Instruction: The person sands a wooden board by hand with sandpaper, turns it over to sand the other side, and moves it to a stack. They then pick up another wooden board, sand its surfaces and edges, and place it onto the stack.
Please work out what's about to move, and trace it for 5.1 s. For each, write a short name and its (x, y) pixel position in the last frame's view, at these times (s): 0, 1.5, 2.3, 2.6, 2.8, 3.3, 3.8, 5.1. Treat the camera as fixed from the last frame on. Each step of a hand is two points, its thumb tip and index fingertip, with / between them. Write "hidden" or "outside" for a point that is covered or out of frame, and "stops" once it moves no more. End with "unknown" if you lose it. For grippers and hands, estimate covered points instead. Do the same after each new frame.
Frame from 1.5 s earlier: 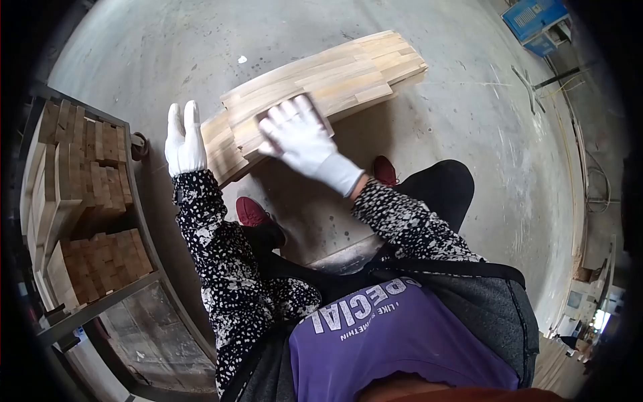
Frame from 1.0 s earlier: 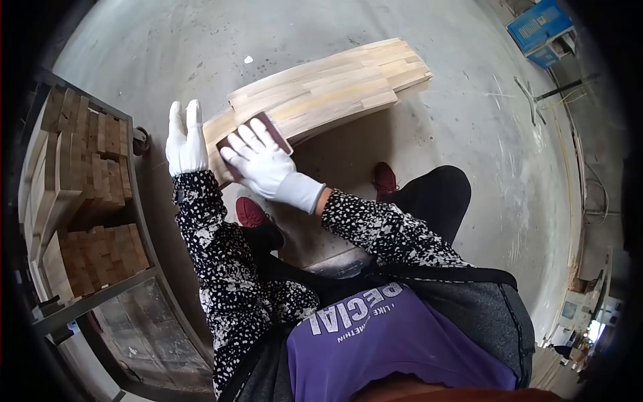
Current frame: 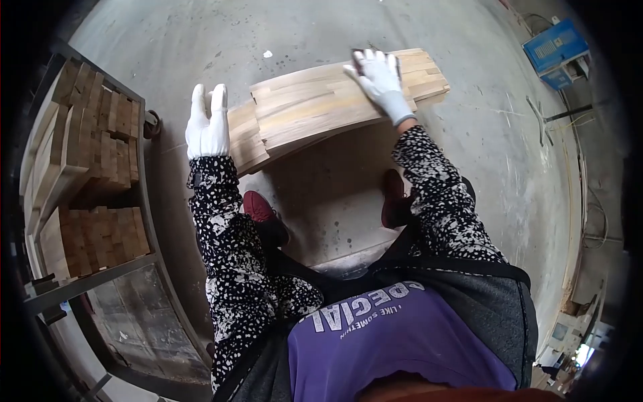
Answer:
short laminated wooden board: (323, 103) (308, 118) (319, 109) (273, 107) (231, 121) (52, 205) (49, 218) (44, 237)
dark red sandpaper sheet with printed backing: (375, 68) hidden (384, 155) (358, 161) (327, 166) (90, 221) (69, 251) (326, 88)
left hand: (220, 87)/(197, 87) (243, 104)/(220, 105) (244, 130)/(224, 128) (277, 137)/(282, 138) (252, 134)/(245, 139) (54, 232)/(64, 222) (49, 262)/(55, 245) (171, 135)/(170, 132)
right hand: (348, 69)/(359, 56) (389, 88)/(396, 72) (392, 113)/(382, 111) (358, 114)/(346, 106) (322, 120)/(319, 102) (59, 187)/(68, 157) (49, 222)/(53, 206) (300, 92)/(315, 80)

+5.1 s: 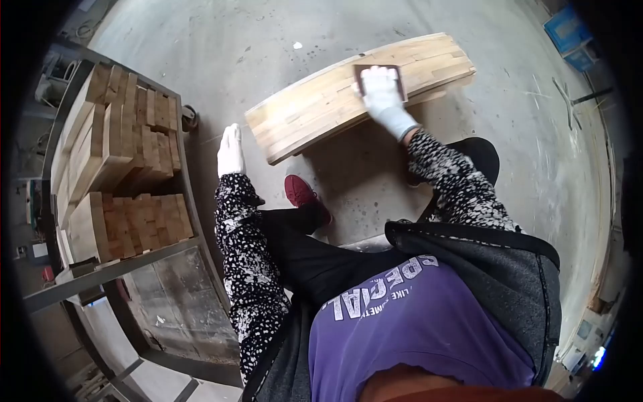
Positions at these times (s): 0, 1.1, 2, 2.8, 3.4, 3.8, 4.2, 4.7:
dark red sandpaper sheet with printed backing: (379, 83) (330, 78) (346, 58) (409, 63) (414, 54) (382, 78) (458, 52) (446, 50)
left hand: (233, 125)/(228, 121) (237, 98)/(228, 105) (235, 90)/(222, 97) (243, 78)/(225, 82) (252, 77)/(231, 79) unknown
right hand: (355, 86)/(368, 75) (309, 100)/(314, 78) (323, 71)/(333, 51) (376, 76)/(390, 55) (396, 70)/(406, 49) (370, 109)/(371, 74) (431, 53)/(454, 42) (422, 52)/(439, 42)

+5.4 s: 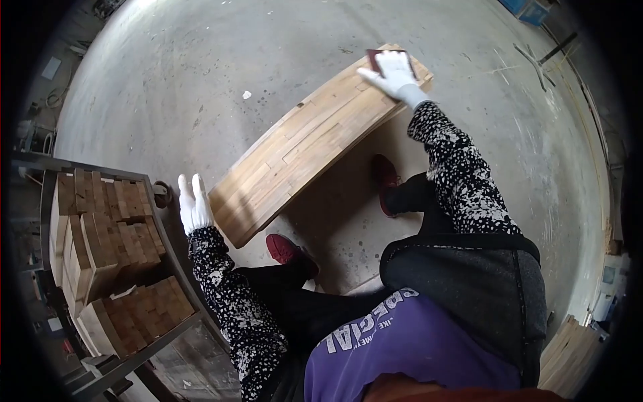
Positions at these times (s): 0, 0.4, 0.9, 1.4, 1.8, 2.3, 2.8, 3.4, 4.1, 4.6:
dark red sandpaper sheet with printed backing: (390, 68) (274, 147) (383, 85) (301, 157) (254, 203) (318, 107) (264, 139) (311, 120) (313, 126) (345, 115)
left hand: (196, 177)/(180, 178) (193, 180)/(178, 180) (186, 188)/(170, 189) (187, 188)/(171, 189) (184, 188)/(170, 187) (181, 193)/(165, 195) (185, 187)/(168, 185) (212, 154)/(192, 153) (212, 156)/(193, 154) (208, 162)/(189, 160)
right hand: (354, 81)/(372, 63) (265, 196)/(257, 147) (343, 100)/(364, 72) (280, 194)/(287, 146) (246, 252)/(240, 204) (278, 137)/(296, 95) (247, 173)/(250, 134) (297, 160)/(296, 118) (308, 167)/(298, 128) (329, 151)/(331, 112)

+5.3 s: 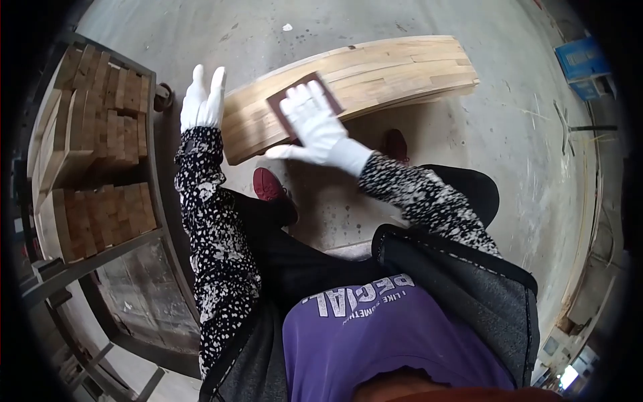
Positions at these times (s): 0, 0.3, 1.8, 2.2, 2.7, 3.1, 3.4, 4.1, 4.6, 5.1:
long laminated wooden board: (347, 85) (347, 85) (338, 85) (345, 87) (338, 77) (338, 75) (348, 70) (336, 75) (317, 90) (294, 114)
dark red sandpaper sheet with printed backing: (304, 105) (335, 89) (468, 66) (488, 78) (490, 36) (472, 28) (398, 30) (396, 41) (223, 108) (221, 125)
left hand: (220, 71)/(197, 68) (202, 80)/(183, 80) (238, 127)/(232, 137) (219, 129)/(217, 145) (187, 107)/(198, 130) (199, 109)/(190, 116) (180, 101)/(180, 95) (188, 97)/(188, 101) (185, 95)/(169, 99) (207, 99)/(190, 88)
right hand: (277, 153)/(292, 96) (306, 117)/(324, 74) (457, 62)/(470, 66) (484, 62)/(484, 70) (476, 29)/(484, 34) (465, 27)/(476, 27) (376, 36)/(389, 20) (368, 63)/(384, 26) (216, 150)/(198, 108) (224, 156)/(182, 106)

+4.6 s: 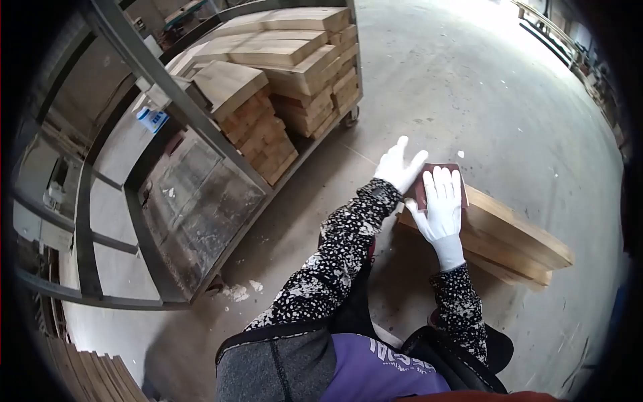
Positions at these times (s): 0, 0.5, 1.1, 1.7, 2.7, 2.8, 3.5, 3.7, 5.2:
long laminated wooden board: (487, 223) (474, 225) (503, 222) (496, 219) (528, 242) (528, 242) (528, 242) (528, 242) (523, 236)
dark red sandpaper sheet with printed backing: (440, 186) (425, 191) (441, 185) (431, 181) (440, 199) (432, 177) (405, 172) (403, 167) (480, 203)
left hand: (425, 155)/(403, 141) (428, 169)/(419, 150) (445, 171)/(440, 145) (454, 201)/(452, 161) (452, 200)/(453, 147) (417, 164)/(399, 126) (449, 179)/(444, 157) (442, 176)/(436, 148) (512, 228)/(516, 209)
right hand: (411, 201)/(429, 172) (413, 209)/(429, 162) (445, 215)/(467, 184) (509, 232)/(537, 206) (453, 204)/(455, 191) (462, 199)/(467, 185) (458, 193)/(459, 180) (506, 197)/(504, 185) (552, 232)/(550, 223)

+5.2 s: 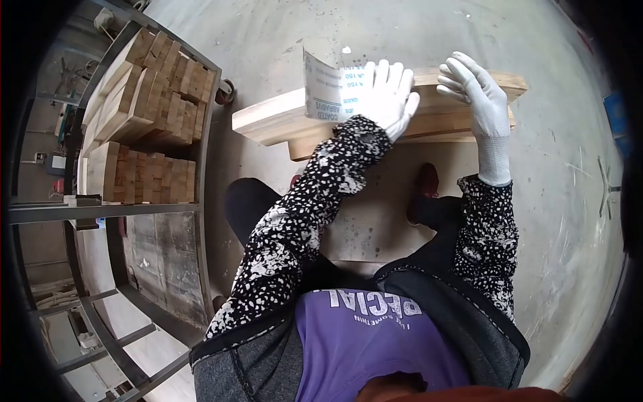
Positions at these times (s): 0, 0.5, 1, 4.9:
long laminated wooden board: (382, 100) (392, 96) (414, 99) (471, 98)
dark red sandpaper sheet with printed backing: (344, 92) (261, 113) (224, 123) hidden
left hand: (404, 92)/(397, 68) (329, 85)/(319, 67) (279, 92)/(271, 79) unknown
right hand: (460, 66)/(454, 57) (473, 75)/(466, 66) (486, 82)/(478, 72) unknown

